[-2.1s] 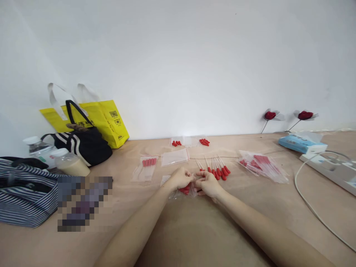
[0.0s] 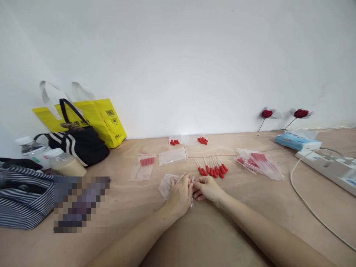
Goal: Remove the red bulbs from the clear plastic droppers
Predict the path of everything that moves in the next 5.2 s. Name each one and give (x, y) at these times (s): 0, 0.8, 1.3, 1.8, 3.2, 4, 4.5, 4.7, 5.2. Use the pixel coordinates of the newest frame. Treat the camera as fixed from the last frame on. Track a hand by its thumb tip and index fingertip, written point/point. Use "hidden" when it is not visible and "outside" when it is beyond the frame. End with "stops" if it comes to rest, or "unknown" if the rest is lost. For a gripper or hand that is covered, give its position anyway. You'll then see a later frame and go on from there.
bunch of red-bulb droppers: hidden hidden hidden hidden hidden (185, 182) (195, 179) (201, 179) (212, 162)
left hand: (190, 185)/(193, 181) (190, 190)/(194, 187) (187, 188)/(191, 190) (175, 191)/(180, 180) (175, 190)/(177, 179) (176, 189)/(178, 178) (173, 187)/(175, 176) stops
right hand: (192, 184)/(192, 187) (194, 184)/(194, 189) (195, 186)/(195, 190) (193, 189)/(188, 189) (182, 197)/(186, 185) (181, 188)/(186, 188) (196, 184)/(194, 180) (202, 182)/(201, 177) (211, 163)/(210, 162)

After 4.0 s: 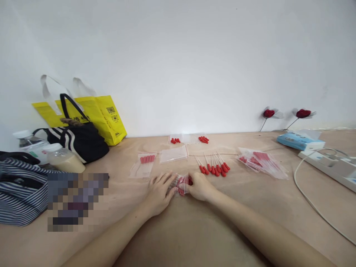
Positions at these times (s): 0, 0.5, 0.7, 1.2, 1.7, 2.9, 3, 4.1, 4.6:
bunch of red-bulb droppers: (186, 180) (196, 177) (202, 177) (213, 160) (207, 165) hidden hidden hidden hidden
bunch of red-bulb droppers: hidden (180, 186) (180, 186) (180, 186) (180, 186) (184, 185) (184, 185) (225, 166) (218, 164)
right hand: (182, 185)/(187, 186) (197, 182)/(195, 179) (203, 180)/(202, 175) (213, 161)/(212, 160) (204, 167)/(202, 164) (180, 192)/(180, 187) (182, 190)/(182, 187) (224, 168)/(220, 163) (217, 165)/(212, 164)

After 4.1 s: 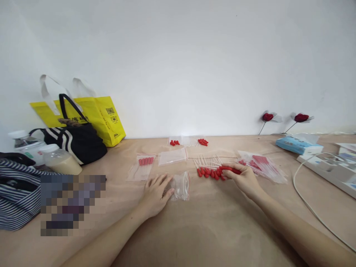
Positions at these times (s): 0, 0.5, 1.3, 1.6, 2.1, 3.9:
bunch of red-bulb droppers: (225, 169) (217, 167) (221, 169) (219, 166) hidden hidden
left hand: (171, 189)/(173, 178) (172, 189)/(173, 178) (172, 189)/(173, 178) (172, 189)/(172, 177) (163, 181)/(164, 174) (142, 168)/(136, 168)
right hand: (223, 171)/(220, 167) (216, 168)/(211, 168) (217, 167)/(215, 169) (219, 161)/(215, 164) (203, 169)/(204, 171) (192, 199)/(189, 196)

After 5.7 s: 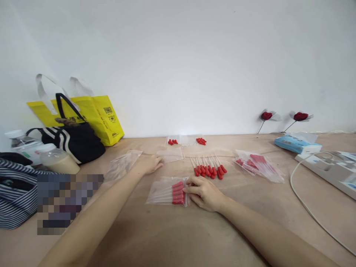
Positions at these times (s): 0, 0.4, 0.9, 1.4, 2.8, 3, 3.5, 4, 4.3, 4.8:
clear zip bag: (167, 191) (168, 191) (167, 190) (166, 183) (167, 184) (168, 184) (168, 184) (168, 185) (169, 185) (173, 186)
flat empty zip bag: (170, 155) (164, 149) (131, 162) stops
left hand: (159, 163)/(159, 161) (153, 153)/(155, 150) (150, 173)/(149, 168) (180, 174)/(178, 181) (184, 176)/(179, 183) (183, 175)/(179, 183) (184, 174)/(180, 182) (181, 174)/(182, 180) (181, 175)/(181, 181) (175, 189)/(176, 180)
right hand: (191, 194)/(182, 193) (190, 194)/(183, 193) (188, 190)/(184, 192) (185, 181)/(180, 182) (183, 183)/(185, 186) (179, 184)/(183, 187) (182, 180)/(185, 186) (184, 181)/(186, 185) (186, 180)/(187, 184) (187, 185)/(185, 184)

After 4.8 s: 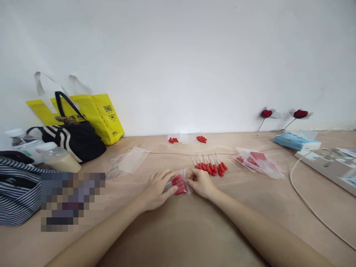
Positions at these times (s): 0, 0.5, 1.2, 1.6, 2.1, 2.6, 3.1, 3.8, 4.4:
clear zip bag: (174, 183) (174, 183) (173, 184) (173, 184) (173, 183) (171, 183) (166, 179) stops
bunch of red-bulb droppers: hidden hidden hidden (178, 182) (183, 182) (184, 180) (202, 156) (189, 164) (189, 162)
left hand: (177, 186)/(177, 177) (173, 193)/(176, 178) (171, 192)/(176, 178) (171, 191)/(175, 178) (171, 190)/(176, 178) (168, 188)/(173, 178) (162, 184)/(167, 175) stops
right hand: (188, 182)/(187, 181) (185, 184)/(184, 186) (184, 194)/(181, 185) (182, 197)/(176, 186) (185, 191)/(183, 186) (182, 186)/(183, 182) (201, 157)/(202, 157) (189, 172)/(187, 172) (190, 169)/(186, 169)

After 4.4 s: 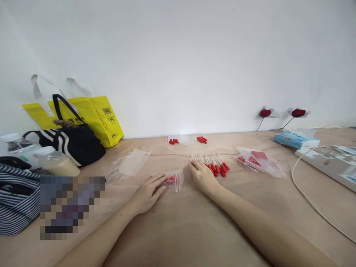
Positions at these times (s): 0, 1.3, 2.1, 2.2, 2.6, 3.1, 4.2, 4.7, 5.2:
clear zip bag: (169, 181) (172, 185) (173, 187) (173, 186) (171, 183) (164, 184) (131, 162) (125, 166) (125, 166)
zip bag of red-bulb droppers: hidden hidden hidden hidden hidden hidden (266, 162) (260, 160) (245, 140)
bunch of red-bulb droppers: (170, 180) (170, 180) (181, 186) (184, 185) (203, 164) (198, 162) hidden hidden hidden
left hand: (165, 186)/(169, 177) (169, 191)/(173, 179) (170, 195)/(174, 179) (170, 196)/(173, 178) (167, 194)/(169, 175) (160, 194)/(153, 180) (141, 164)/(140, 159) (161, 173)/(160, 171) (170, 171)/(170, 168)
right hand: (192, 170)/(188, 170) (180, 191)/(181, 187) (183, 186)/(185, 185) (185, 185)/(187, 184) (207, 163)/(210, 163) (200, 165)/(197, 167) (196, 169)/(196, 167) (251, 155)/(257, 156) (248, 139)/(245, 140)

